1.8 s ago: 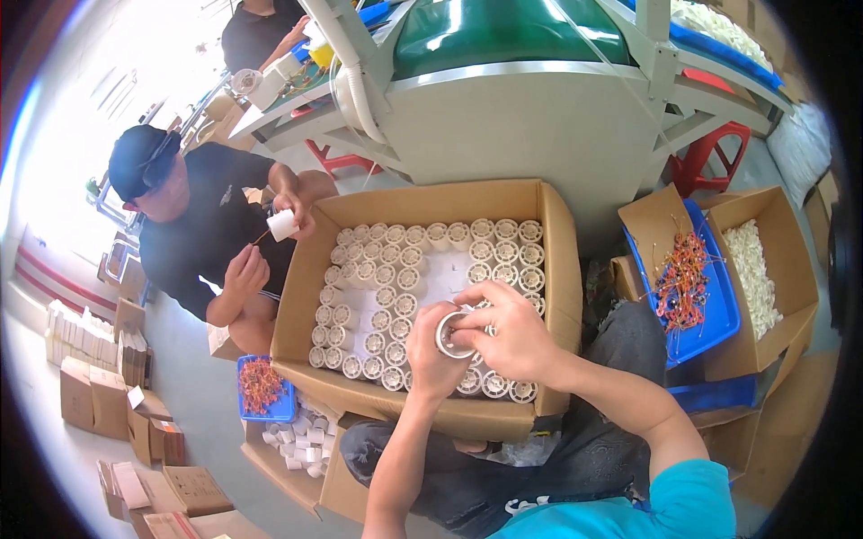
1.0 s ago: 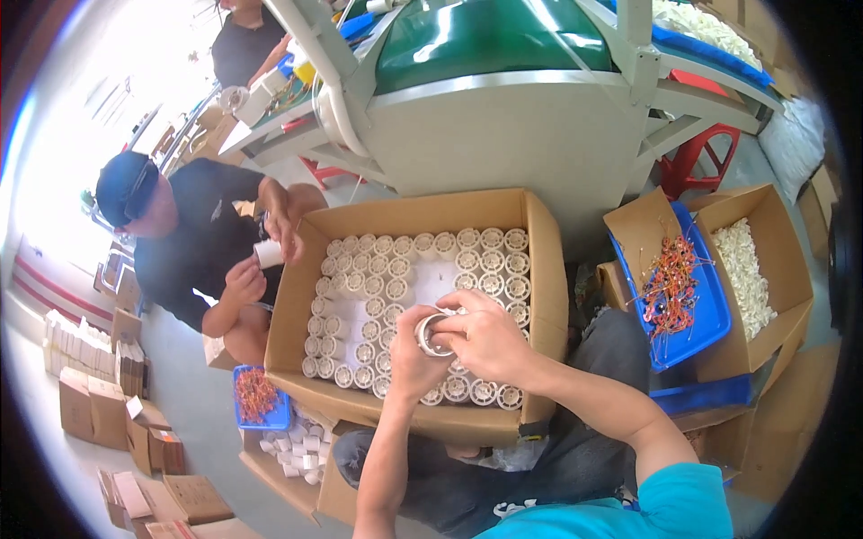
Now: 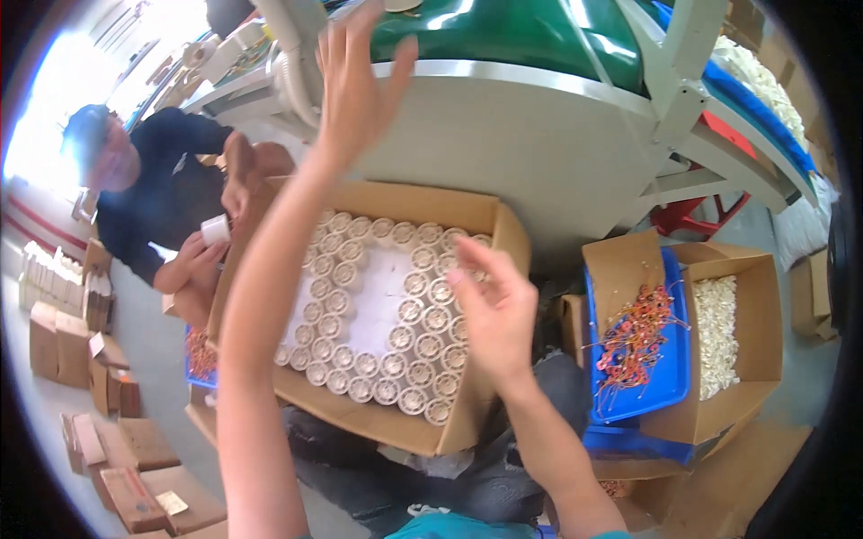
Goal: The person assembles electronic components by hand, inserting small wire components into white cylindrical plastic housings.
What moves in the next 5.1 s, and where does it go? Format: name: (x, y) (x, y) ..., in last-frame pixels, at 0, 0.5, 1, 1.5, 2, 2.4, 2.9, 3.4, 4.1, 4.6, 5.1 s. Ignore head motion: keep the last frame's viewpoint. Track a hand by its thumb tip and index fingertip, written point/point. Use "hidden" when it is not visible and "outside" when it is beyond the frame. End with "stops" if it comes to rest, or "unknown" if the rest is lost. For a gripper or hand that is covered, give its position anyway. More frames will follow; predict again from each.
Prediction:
white cylindrical plastic housing: hidden hidden (392, 253) (364, 337) (359, 338) (334, 348) (321, 333) (330, 344) (362, 355) stops
small red wire component: hidden hidden hidden hidden (656, 322) (349, 311) (368, 313) (342, 355) (356, 362) hidden hidden
left hand: (406, 61)/(376, 22) (429, 300)/(406, 256) (394, 272)/(381, 255) (381, 361)/(386, 321) (370, 363)/(376, 318) (352, 381)/(364, 328) (349, 350)/(320, 316) (357, 345)/(323, 323) (370, 355)/(355, 335) stops
right hand: (449, 275)/(452, 242) (425, 265)/(426, 237) (653, 335)/(660, 320) (624, 326)/(629, 317) (655, 310)/(660, 297) (357, 319)/(353, 300) (401, 316)/(395, 297) (375, 355)/(362, 342) (359, 372)/(353, 357) stops

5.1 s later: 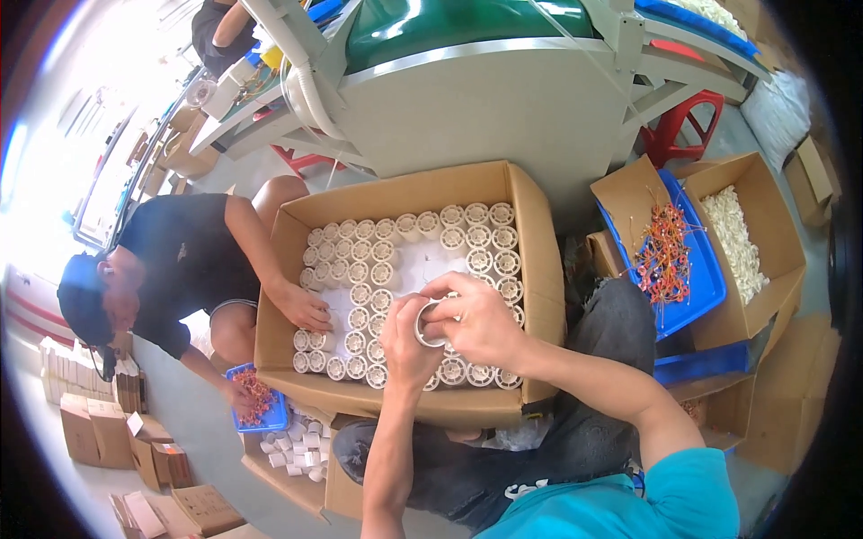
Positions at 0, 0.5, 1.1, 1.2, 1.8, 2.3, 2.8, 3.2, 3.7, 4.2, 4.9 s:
white cylindrical plastic housing: (433, 323) (428, 330) (428, 324) (425, 324) (375, 69) (372, 34) (370, 7) stops
white cylindrical plastic housing: hidden hidden hidden hidden hidden hidden hidden (419, 259) (442, 294) (444, 312) (404, 341)
small red wire component: hidden hidden hidden hidden hidden hidden hidden hidden hidden (678, 252) (423, 295)
left hand: (439, 315)/(424, 298) (441, 319)/(419, 302) (438, 314)/(416, 302) (439, 313)/(415, 299) (411, 79)/(360, 49) (394, 7)/outside (465, 297)/(444, 279) (419, 262)/(415, 256) (425, 307)/(443, 289) (467, 320)/(458, 292) (418, 366)/(428, 329)
right hand: (433, 333)/(426, 322) (430, 331)/(422, 323) (429, 331)/(420, 322) (428, 329)/(419, 320) (459, 251)/(461, 215) (504, 217)/(509, 178) (491, 205)/(494, 175) (658, 222)/(658, 206) (636, 257)/(635, 250) (686, 234)/(681, 233) (438, 284)/(425, 279)

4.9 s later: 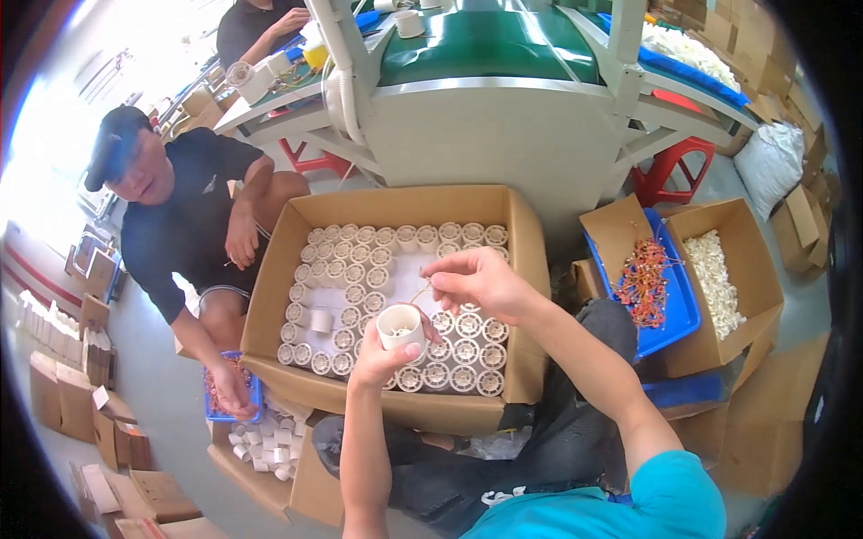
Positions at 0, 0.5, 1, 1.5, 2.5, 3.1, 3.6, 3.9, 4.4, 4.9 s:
white cylindrical plastic housing: (401, 329) (418, 303) (425, 300) (426, 302) (468, 306) (465, 305) (489, 284) (420, 122) (395, 29) hidden
small red wire component: (422, 290) (453, 272) (432, 305) (427, 308) (432, 324) hidden hidden hidden hidden hidden
left hand: (413, 351)/(423, 322) (431, 320)/(401, 294) (426, 314)/(395, 290) (424, 314)/(393, 292) (446, 324)/(431, 301) (442, 326)/(429, 304) (444, 318)/(427, 291) (418, 152)/(386, 107) (406, 31)/(366, 13) (379, 267)/(374, 252)
right hand: (438, 280)/(425, 276) (473, 269)/(465, 255) (451, 311)/(445, 291) (451, 314)/(443, 293) (436, 330)/(429, 320) (432, 332)/(425, 322) (437, 310)/(430, 296) (463, 252)/(461, 235) (447, 278)/(445, 254) (505, 221)/(494, 213)

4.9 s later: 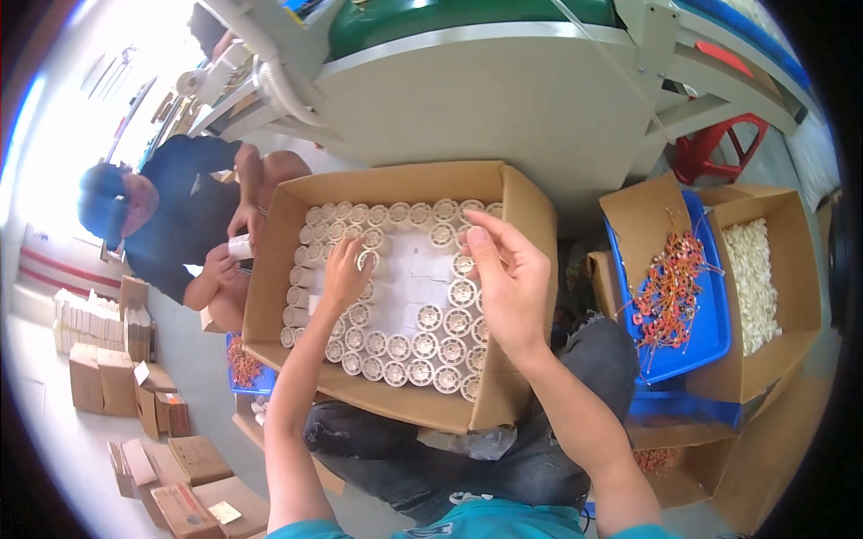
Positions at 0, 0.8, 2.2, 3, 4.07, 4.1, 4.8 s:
white cylindrical plastic housing: (367, 261) (353, 217) hidden hidden hidden hidden hidden
white cylindrical plastic housing: hidden hidden hidden hidden (460, 249) (458, 245) (381, 342)
left hand: (367, 255)/(360, 239) (365, 206)/(366, 201) (284, 280)/(291, 284) (413, 289)/(410, 269) (458, 261)/(439, 235) (446, 254)/(435, 230) (406, 360)/(386, 323)
right hand: (471, 233)/(463, 217) (426, 249)/(423, 235) (399, 277)/(395, 264) (639, 256)/(639, 234) (734, 312)/(740, 292) (732, 313)/(739, 292) (403, 299)/(399, 281)

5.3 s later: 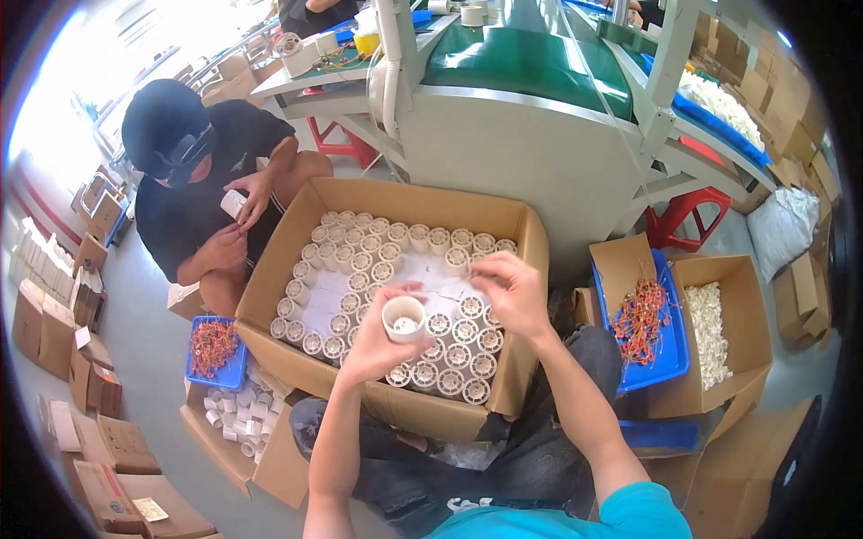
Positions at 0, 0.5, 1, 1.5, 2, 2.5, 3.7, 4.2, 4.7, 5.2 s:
white cylindrical plastic housing: (403, 319) (403, 307) (410, 314) (434, 323) (433, 324) (435, 329) (460, 36) (470, 34) stops
small red wire component: (454, 283) (443, 308) (431, 313) (435, 324) hidden hidden hidden hidden hidden hidden
left hand: (436, 343)/(420, 307) (419, 316)/(403, 283) (420, 319)/(407, 288) (439, 326)/(435, 298) (444, 326)/(438, 299) (441, 330)/(439, 306) (478, 45)/(451, 20) (514, 108)/(499, 72) (569, 384)/(555, 356) (556, 363)/(549, 362)
right hand: (479, 280)/(474, 267) (470, 308)/(466, 294) (452, 318)/(448, 301) (435, 332)/(430, 319) (436, 333)/(430, 321) (432, 335)/(428, 324) (475, 277)/(473, 259) (519, 255)/(520, 236) (619, 343)/(613, 336) (617, 329)/(611, 332)

